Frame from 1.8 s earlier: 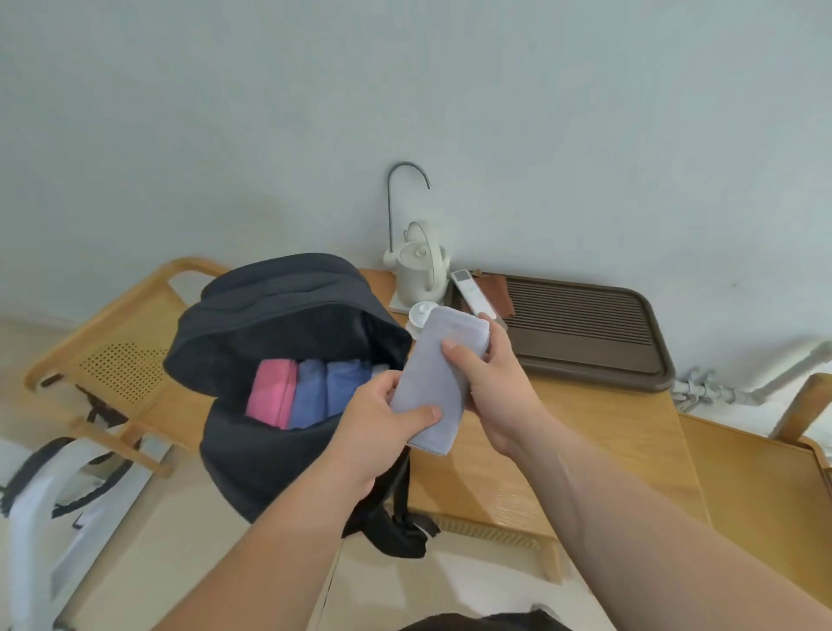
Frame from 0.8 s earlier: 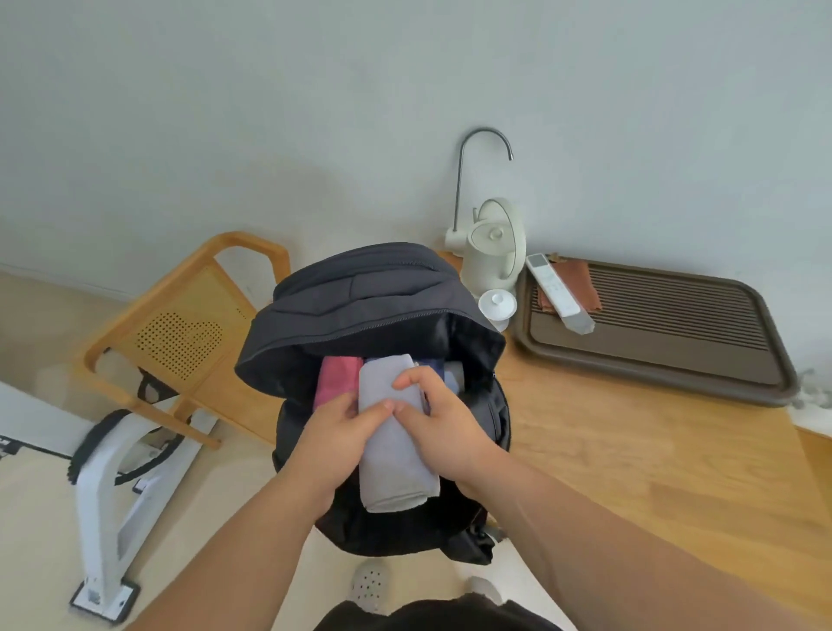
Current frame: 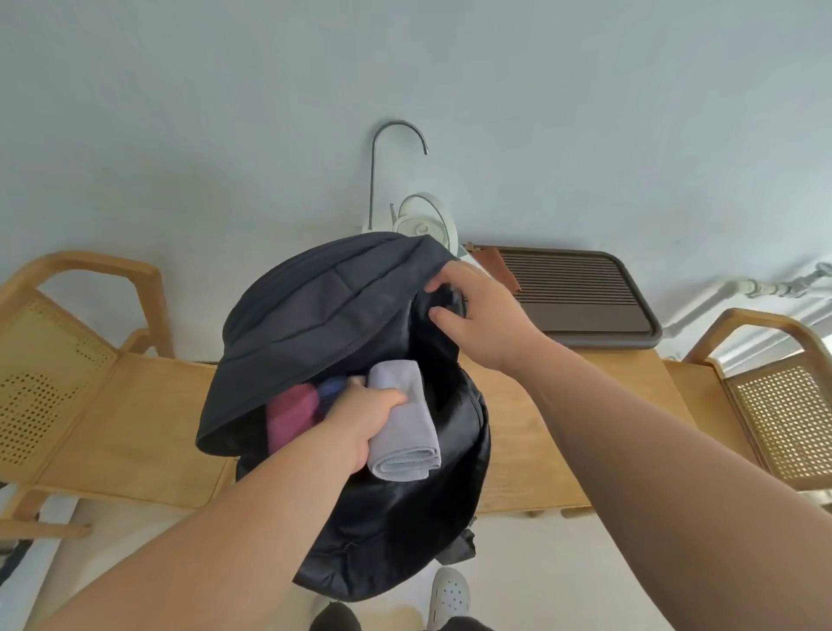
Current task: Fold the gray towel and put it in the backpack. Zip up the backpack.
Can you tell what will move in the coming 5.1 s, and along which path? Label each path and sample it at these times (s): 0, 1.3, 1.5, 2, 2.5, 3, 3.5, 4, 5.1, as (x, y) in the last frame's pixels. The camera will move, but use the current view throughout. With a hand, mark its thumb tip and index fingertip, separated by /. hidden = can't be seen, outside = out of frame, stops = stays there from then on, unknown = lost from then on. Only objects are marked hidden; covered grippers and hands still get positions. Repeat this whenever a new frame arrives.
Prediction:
folded gray towel: (403, 420) (424, 372) (418, 389) (424, 378) (413, 367) (411, 370) (415, 381) (446, 380) (446, 380)
black backpack: (354, 410) (356, 399) (354, 403) (348, 397) (341, 402) (337, 403) (341, 410) (350, 410) (335, 421)
left hand: (403, 389)/(383, 378) (420, 406)/(434, 371) (397, 424)/(413, 405) (405, 391)/(409, 392) (406, 405)/(402, 409) (408, 407)/(426, 388) (392, 436)/(416, 400) (447, 452)/(428, 428) (400, 413)/(402, 393)
right hand: (438, 310)/(429, 291) (444, 338)/(428, 263) (435, 345)/(426, 266) (442, 329)/(435, 256) (440, 399)/(458, 294) (443, 417)/(450, 367) (451, 409)/(463, 389) (480, 392)/(455, 389) (485, 350)/(482, 366)

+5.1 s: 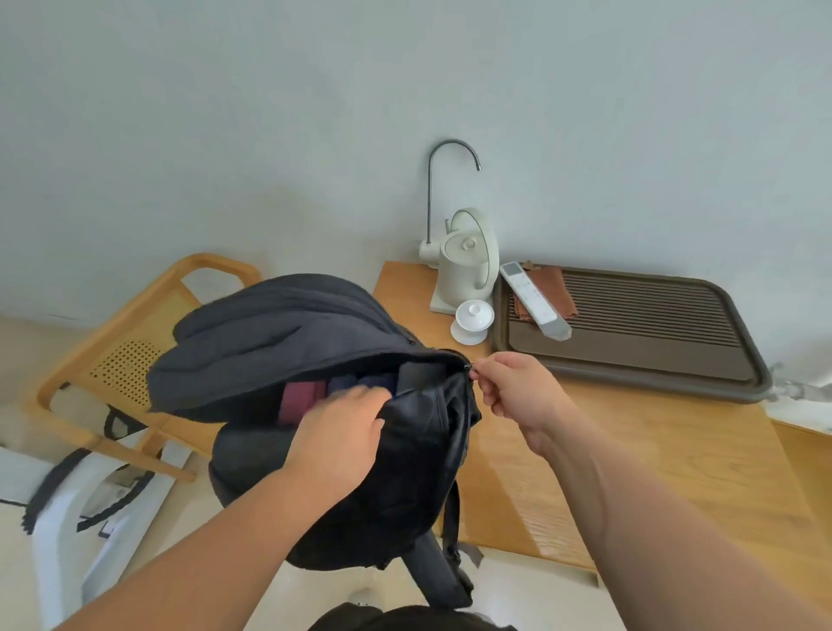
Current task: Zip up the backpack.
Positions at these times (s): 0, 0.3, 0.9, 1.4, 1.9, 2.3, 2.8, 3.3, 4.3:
black backpack: (331, 410) (323, 409) (334, 411) (356, 411) (344, 417) (356, 427) (380, 424) (378, 421) (387, 416)
left hand: (381, 411)/(387, 394) (390, 441)/(402, 399) (467, 398)/(463, 389) (459, 399)/(457, 403) (436, 385)/(440, 407) (443, 381)/(440, 401) (458, 347)/(455, 372) (469, 350)/(460, 380) (466, 359)/(470, 379)
right hand: (479, 364)/(472, 380) (449, 370)/(455, 386) (479, 414)/(463, 414) (481, 399)/(457, 392) (448, 391)/(436, 394) (471, 377)/(462, 379) (507, 352)/(500, 358) (493, 382)/(483, 392) (489, 362)/(506, 369)

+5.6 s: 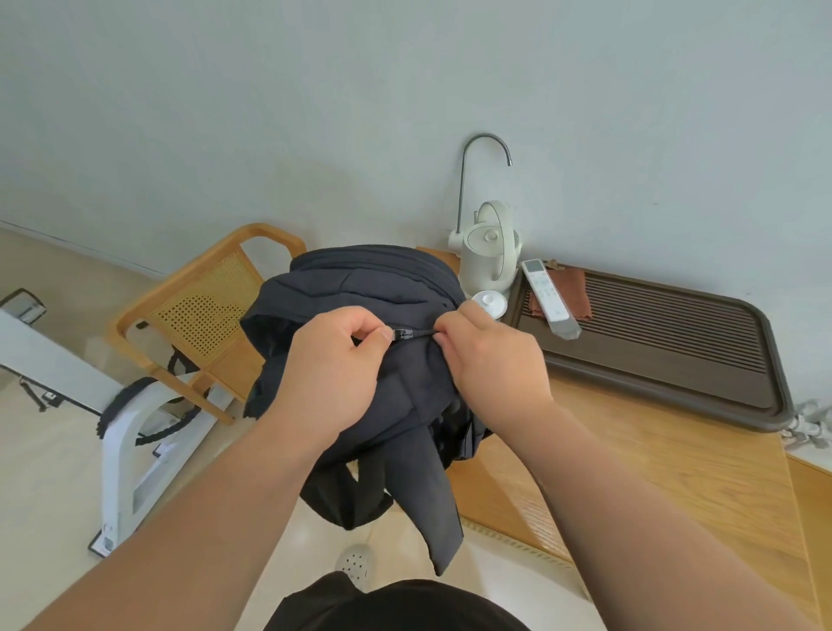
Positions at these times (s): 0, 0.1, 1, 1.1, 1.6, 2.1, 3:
black backpack: (377, 371) (381, 366) (304, 335) (297, 333) (287, 337) (296, 330) (345, 341)
left hand: (383, 325)/(390, 338) (373, 318)/(382, 331) (263, 269)/(267, 286) (254, 263)/(256, 281) (247, 286)/(245, 303) (245, 290)/(247, 304) (267, 347)/(273, 351)
right hand: (442, 327)/(451, 337) (465, 319)/(469, 323) (345, 285)/(357, 295) (338, 279)/(350, 285) (272, 305)/(282, 307) (300, 272)/(320, 285) (293, 286)/(286, 296)

